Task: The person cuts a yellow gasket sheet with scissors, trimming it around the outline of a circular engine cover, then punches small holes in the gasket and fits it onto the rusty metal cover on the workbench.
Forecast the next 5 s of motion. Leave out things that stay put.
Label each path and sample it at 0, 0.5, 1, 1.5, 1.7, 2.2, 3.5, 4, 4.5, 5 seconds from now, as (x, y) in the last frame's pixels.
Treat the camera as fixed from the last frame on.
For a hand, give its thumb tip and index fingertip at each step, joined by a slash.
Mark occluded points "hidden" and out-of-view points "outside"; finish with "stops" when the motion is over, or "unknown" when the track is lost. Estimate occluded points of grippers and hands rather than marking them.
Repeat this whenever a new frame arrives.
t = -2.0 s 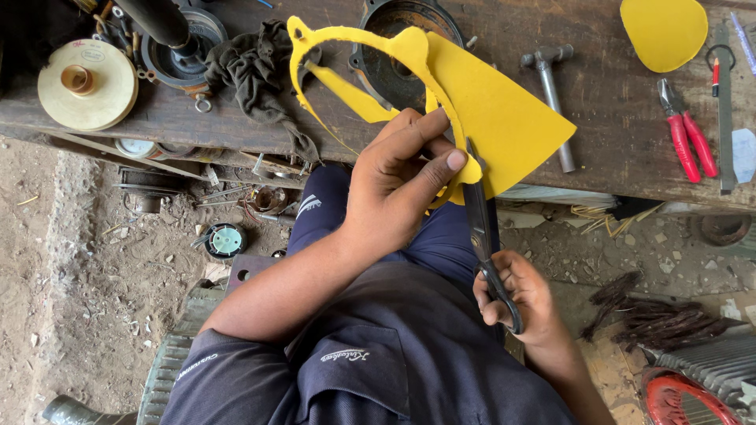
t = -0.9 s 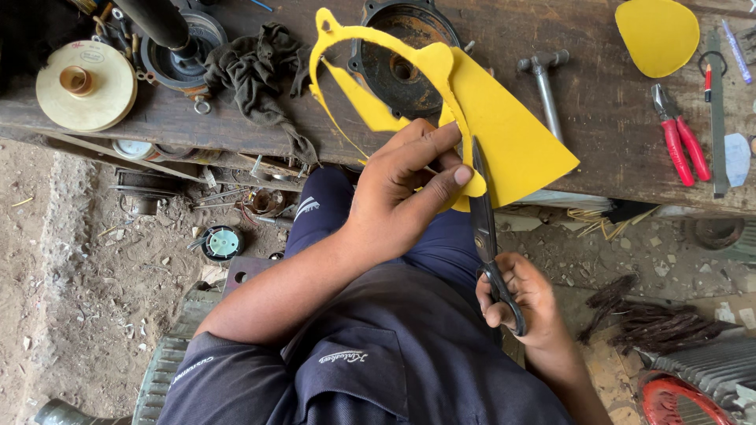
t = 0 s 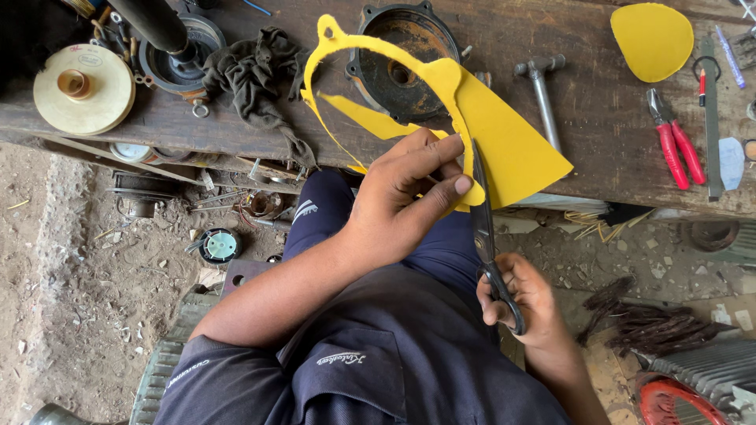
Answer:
yellow gasket ring: (442, 76) (449, 79) (470, 46) (443, 38) (449, 28) outside outside (320, 88) (265, 139) (303, 143)
yellow sheet offcut: (510, 148) (516, 153) (519, 109) (522, 75) (524, 80) (530, 91) (478, 138) (566, 180) (714, 131) (711, 132)
black-handled scissors: (484, 240) (484, 235) (481, 199) (474, 195) (472, 193) (465, 199) (614, 126) stops
left hand: (462, 186)/(468, 142) (465, 185)/(473, 143) (464, 139)/(471, 96) (453, 57)/(455, 62) (462, 47)/(460, 49) (464, 54)/(480, 36) (446, 89)/(449, 79) (361, 146)/(372, 129) (307, 186)/(318, 171) (339, 194)/(347, 182)
right hand: (488, 317)/(488, 275) (489, 316)/(488, 273) (492, 266)/(482, 237) (485, 258)/(480, 229) (480, 261)/(478, 232) (476, 275)/(476, 241) (506, 143)/(521, 103) (574, 194)/(584, 180) (705, 136)/(731, 121) (751, 107)/outside

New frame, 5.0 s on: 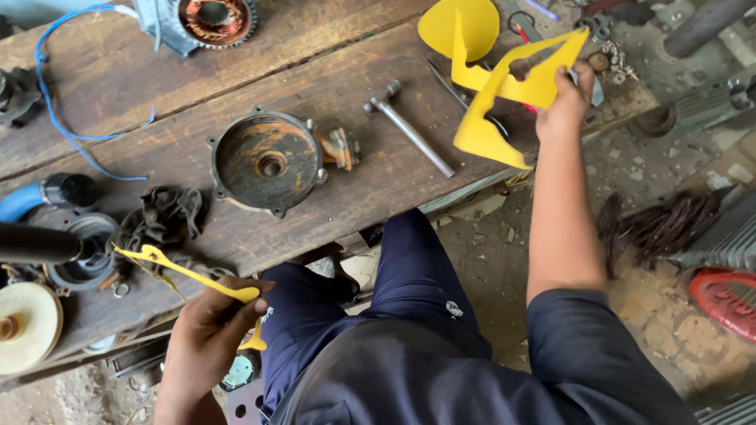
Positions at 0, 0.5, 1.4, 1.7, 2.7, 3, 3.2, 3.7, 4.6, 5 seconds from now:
yellow gasket ring: (207, 281) (217, 257) (324, 188) (297, 169) (382, 184) (371, 175) (366, 164) (389, 186) (387, 202) (457, 188)
yellow sheet offcut: (529, 89) (593, 201) (496, 323) stops
rusty round metal cover: (268, 162) (268, 162) (268, 162) (268, 162) (284, 160) (291, 175) (296, 178) (284, 185) (276, 218) (269, 212)
left hand: (263, 304)/(267, 288) (273, 300)/(277, 287) (337, 265)/(331, 256) (320, 256)/(319, 251) (245, 137)/(218, 116) (285, 201)/(253, 191) (280, 193)/(257, 199) (284, 205)/(250, 204) (304, 238)/(272, 233) (319, 267)/(317, 262)
right hand: (561, 44)/(573, 33) (663, 182)/(666, 174) (399, 200)/(392, 175) (331, 204)/(328, 195) (437, 222)/(430, 216) (423, 215)/(417, 211) (413, 208)/(408, 204) (424, 222)/(413, 215) (425, 224)/(420, 222) (504, 222)/(501, 221)

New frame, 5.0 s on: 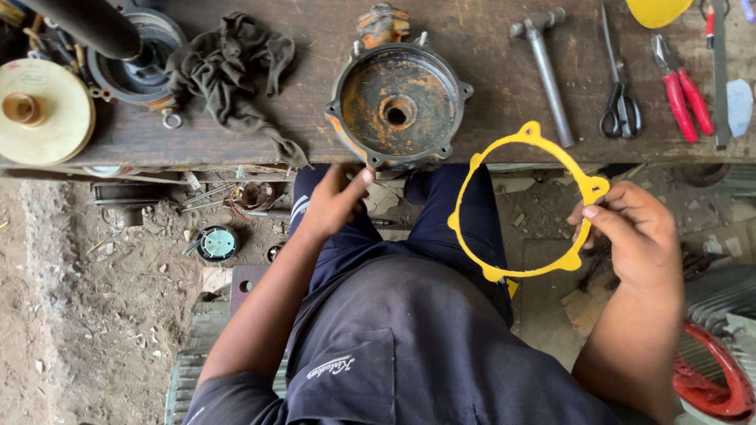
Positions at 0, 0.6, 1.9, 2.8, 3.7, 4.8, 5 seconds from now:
yellow gasket ring: (561, 156) (499, 110) (426, 52) (479, 156) (464, 183) (441, 118) (448, 108)
black-handled scissors: (618, 83) (618, 83) (618, 83) (618, 83) (618, 83) (643, 101) (550, 182)
left hand: (373, 177)/(363, 171) (398, 180)/(400, 182) (373, 80)/(356, 49) (460, 163)/(466, 107) (445, 193)/(453, 166) (390, 137)/(400, 122) (388, 131)/(393, 127)
right hand: (593, 210)/(591, 207) (554, 150)/(543, 140) (448, 75)/(442, 66) (485, 169)/(491, 141) (468, 193)/(473, 171) (599, 134)/(608, 124) (526, 227)/(539, 201)

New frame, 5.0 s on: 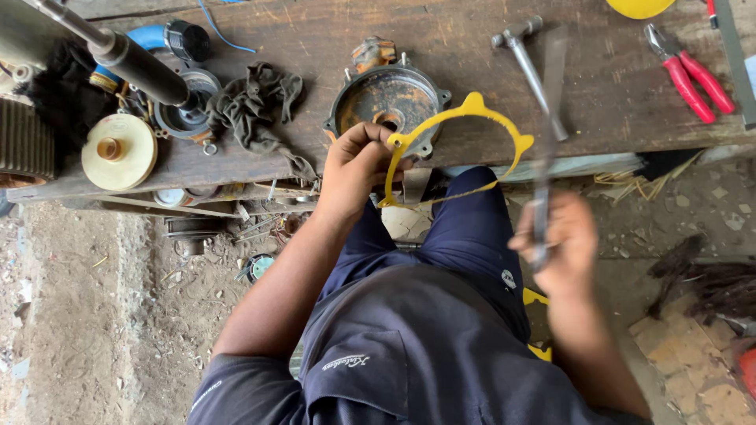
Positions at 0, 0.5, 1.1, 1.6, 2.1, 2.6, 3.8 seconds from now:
yellow gasket ring: (437, 119) (426, 101) (402, 143) (408, 190) (373, 161) (364, 160) (371, 160)
black-handled scissors: (545, 177) (459, 189) (531, 128) (559, 108) (520, 182) (511, 197) (519, 207)
left hand: (386, 145)/(390, 141) (401, 150)/(403, 149) (424, 178)/(421, 169) (432, 198)/(435, 183) (403, 163)/(400, 153) (397, 168)/(385, 131) (383, 168)/(404, 157)
right hand: (530, 225)/(543, 200) (439, 246)/(480, 215) (484, 172)/(521, 153) (504, 149)/(541, 134) (493, 244)/(553, 204) (492, 244)/(562, 213) (499, 250)/(569, 225)

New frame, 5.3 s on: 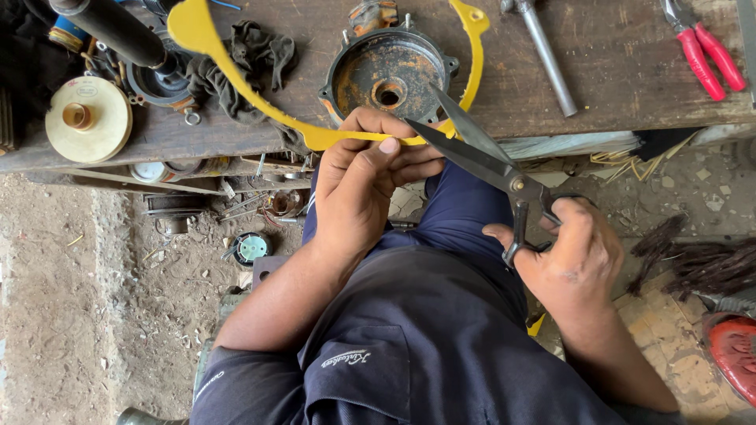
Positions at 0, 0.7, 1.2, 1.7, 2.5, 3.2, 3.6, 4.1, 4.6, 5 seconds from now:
yellow gasket ring: (366, 136) (375, 130) (374, 130) (375, 125) (412, 136) (415, 141) (426, 143) (428, 143) (411, 112) (408, 123)
black-handled scissors: (516, 184) (522, 184) (525, 185) (526, 186) (556, 189) (554, 190) (551, 192) (557, 192) (555, 194) (597, 185)
left hand: (386, 141)/(402, 130) (389, 140)/(405, 129) (390, 138)/(409, 129) (388, 131)/(408, 123) (392, 120)/(413, 122) (400, 127)/(422, 127) (402, 123)/(429, 123) (406, 120)/(437, 117) (411, 114)/(438, 111) (420, 133)/(413, 116)
right hand: (485, 230)/(558, 207) (496, 226)/(567, 208) (503, 224)/(569, 207) (503, 228)/(576, 206) (538, 231)/(619, 206) (536, 226)/(620, 205) (543, 223)/(617, 205) (553, 221)/(624, 209) (541, 242)/(622, 212) (546, 249)/(623, 213)

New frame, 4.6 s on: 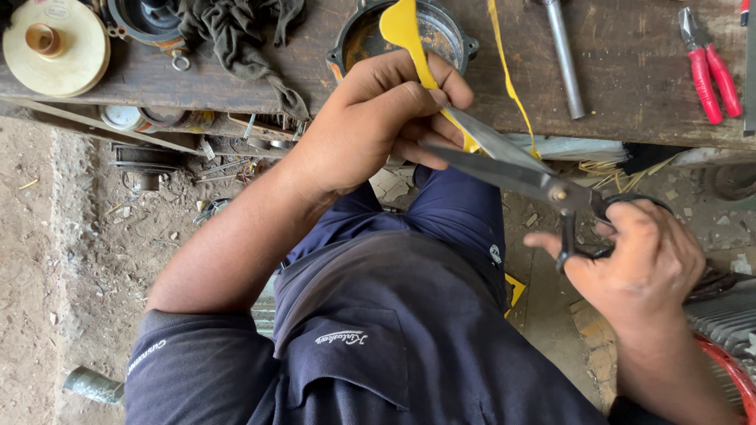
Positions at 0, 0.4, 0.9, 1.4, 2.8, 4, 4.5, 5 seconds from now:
yellow gasket ring: (431, 85) (428, 96) (381, 118) (389, 115) (397, 127) (407, 125) (411, 129) (433, 169)
black-handled scissors: (556, 192) (596, 189) (530, 161) (530, 173) (536, 177) (544, 169) (590, 182) (645, 54)
left hand: (431, 87)/(459, 89) (439, 109)/(434, 89) (446, 118)/(428, 110) (446, 119)/(424, 108) (450, 114)/(464, 64) (460, 108)/(479, 65) (454, 117)/(459, 76) (471, 172)/(478, 141)
right hand: (534, 239)/(620, 218) (536, 246)/(616, 220) (484, 211)/(565, 195) (484, 209)/(565, 205) (494, 206)/(577, 209) (521, 205)/(585, 208) (541, 244)/(588, 206) (529, 136)/(570, 119)

